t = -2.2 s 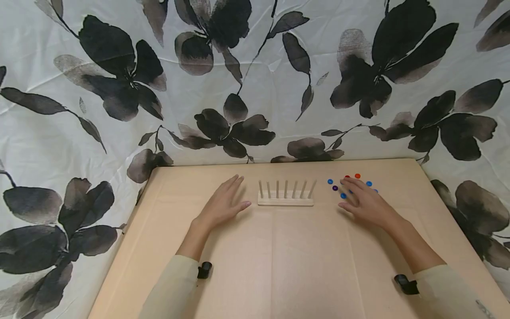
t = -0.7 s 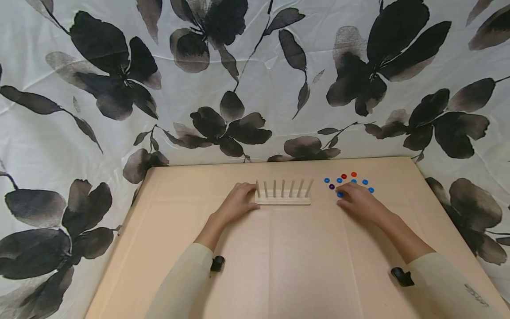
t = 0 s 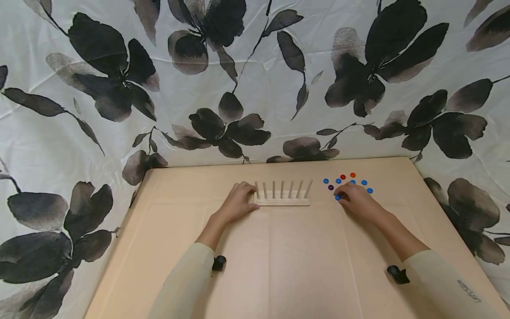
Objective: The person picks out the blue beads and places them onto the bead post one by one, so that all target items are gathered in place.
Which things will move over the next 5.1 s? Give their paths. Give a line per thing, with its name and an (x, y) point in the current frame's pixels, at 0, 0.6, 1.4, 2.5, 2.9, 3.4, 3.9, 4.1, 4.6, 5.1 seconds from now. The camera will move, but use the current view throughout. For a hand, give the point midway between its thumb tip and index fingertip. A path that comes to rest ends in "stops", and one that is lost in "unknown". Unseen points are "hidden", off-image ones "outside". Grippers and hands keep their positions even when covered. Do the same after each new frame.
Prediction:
blue bead: (338, 198) (338, 200) (333, 187) (294, 175) (279, 174) (261, 177) (256, 181) stops
right hand: (337, 199) (336, 203) (333, 189) (292, 178) (277, 177) (259, 179) (253, 184) stops

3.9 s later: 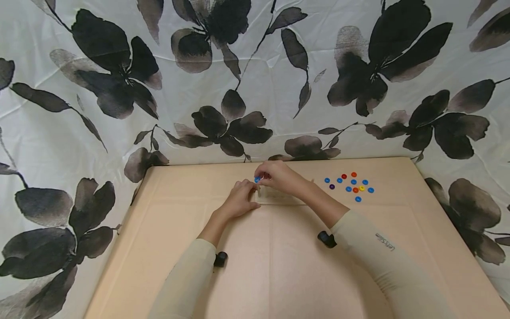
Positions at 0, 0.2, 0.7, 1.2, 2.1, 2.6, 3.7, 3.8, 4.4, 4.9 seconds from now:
blue bead: (257, 179) (257, 181) (257, 181) (258, 182) (259, 196) stops
right hand: (255, 182) (255, 183) (256, 184) (256, 184) (275, 177) (315, 181) (357, 199) stops

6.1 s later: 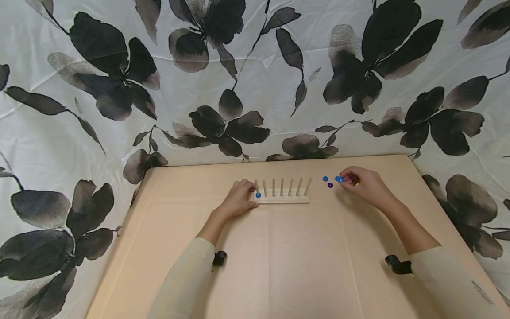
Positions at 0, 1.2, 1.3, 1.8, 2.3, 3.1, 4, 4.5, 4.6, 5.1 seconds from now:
blue bead: (341, 180) (288, 170) (285, 170) (265, 174) (255, 178) (256, 182) (258, 194) stops
right hand: (342, 182) (288, 172) (284, 173) (263, 176) (254, 180) (254, 183) (256, 183) (266, 181) (270, 181) (297, 180)

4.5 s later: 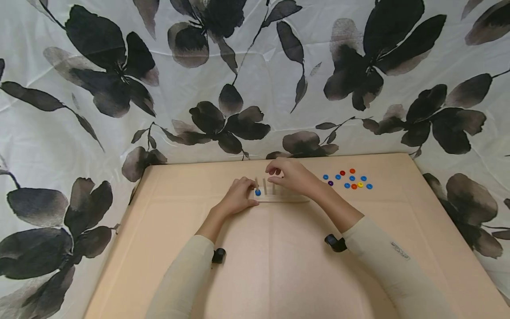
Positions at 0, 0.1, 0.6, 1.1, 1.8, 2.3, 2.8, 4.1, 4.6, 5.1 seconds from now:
blue bead: (325, 177) (325, 177) (325, 177) (325, 177) (325, 171) (325, 170) (323, 172) (322, 171) (310, 164) (291, 159)
right hand: (267, 177) (270, 177) (298, 176) (320, 174) (322, 170) (323, 172) (322, 173) (320, 172) (309, 165) (289, 161)

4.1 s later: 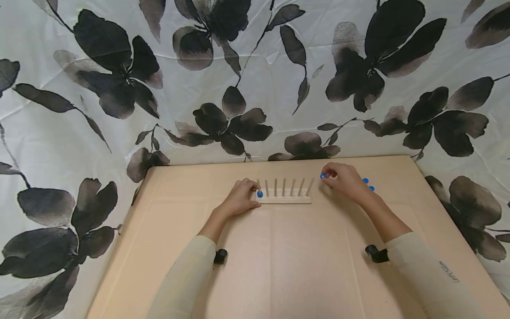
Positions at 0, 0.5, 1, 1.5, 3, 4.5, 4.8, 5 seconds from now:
blue bead: (324, 175) (312, 168) (292, 163) (272, 168) (257, 184) (259, 194) stops
right hand: (322, 177) (311, 169) (290, 164) (270, 170) (255, 185) (262, 182) (271, 181) (279, 180)

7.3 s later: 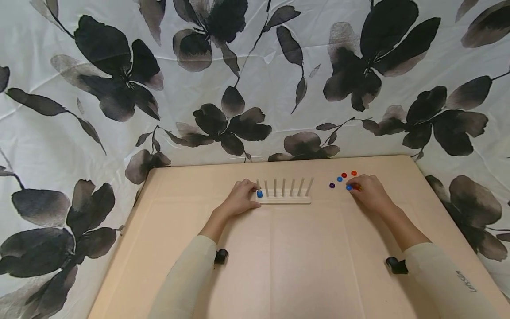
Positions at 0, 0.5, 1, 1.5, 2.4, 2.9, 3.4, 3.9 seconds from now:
blue bead: (349, 187) (348, 182) (347, 175) (345, 172) (325, 164) (305, 162) (286, 167) (269, 173)
right hand: (350, 189) (347, 184) (346, 178) (343, 175) (324, 165) (303, 164) (283, 169) (267, 175)

